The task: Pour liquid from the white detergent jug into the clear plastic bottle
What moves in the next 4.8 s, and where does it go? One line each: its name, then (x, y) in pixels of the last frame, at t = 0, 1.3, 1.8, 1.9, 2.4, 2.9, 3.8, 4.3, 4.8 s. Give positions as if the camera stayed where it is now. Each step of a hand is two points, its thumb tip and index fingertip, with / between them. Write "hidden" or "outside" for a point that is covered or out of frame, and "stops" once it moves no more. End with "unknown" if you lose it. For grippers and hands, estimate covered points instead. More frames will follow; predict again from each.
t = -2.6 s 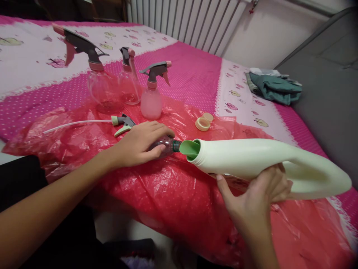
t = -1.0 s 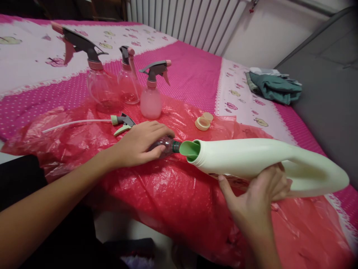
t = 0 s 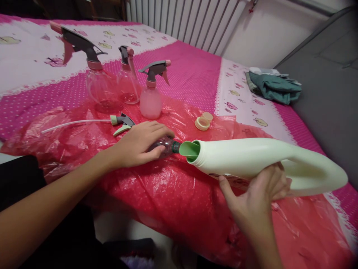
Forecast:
right hand: (222, 175)/(262, 155) (225, 173)/(256, 154) (227, 174)/(255, 154) (228, 175)/(254, 154) (227, 174)/(256, 154) (226, 174)/(257, 153) (225, 175)/(257, 155) stops

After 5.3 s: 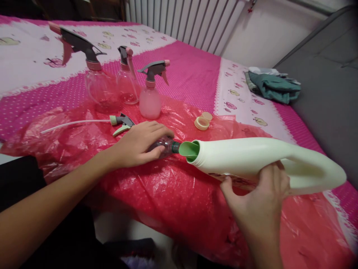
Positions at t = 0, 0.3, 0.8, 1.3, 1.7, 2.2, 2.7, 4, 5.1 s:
right hand: (227, 174)/(254, 155) (226, 174)/(256, 154) (224, 174)/(257, 155) (224, 174)/(257, 153) (223, 174)/(256, 153) (220, 173)/(259, 154) (225, 176)/(258, 155) (216, 172)/(264, 154) (215, 172)/(263, 154)

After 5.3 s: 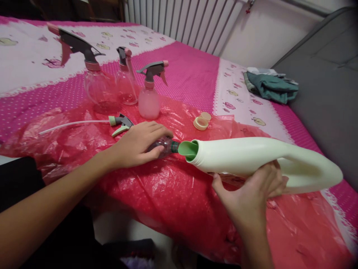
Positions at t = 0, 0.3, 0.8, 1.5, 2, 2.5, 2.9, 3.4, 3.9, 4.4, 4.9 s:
right hand: (216, 173)/(261, 154) (214, 171)/(261, 154) (218, 173)/(260, 154) (242, 174)/(246, 161) (255, 182)/(252, 161) (259, 182)/(265, 160) (259, 182)/(265, 158) (255, 181)/(257, 158) (257, 181)/(257, 160) (256, 181)/(254, 161) (255, 181)/(252, 161)

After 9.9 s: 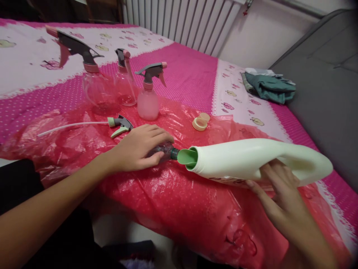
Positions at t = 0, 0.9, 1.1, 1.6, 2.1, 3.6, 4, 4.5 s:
left hand: (165, 153)/(170, 146) (164, 152)/(170, 145) (163, 153)/(171, 145) (169, 164)/(172, 143) (171, 154)/(171, 138) stops
right hand: (249, 179)/(246, 163) (257, 177)/(254, 154) (261, 179)/(260, 156) (225, 178)/(248, 153) (226, 167)/(256, 153) (254, 173)/(254, 150) (256, 174)/(255, 151) (255, 173)/(252, 152)

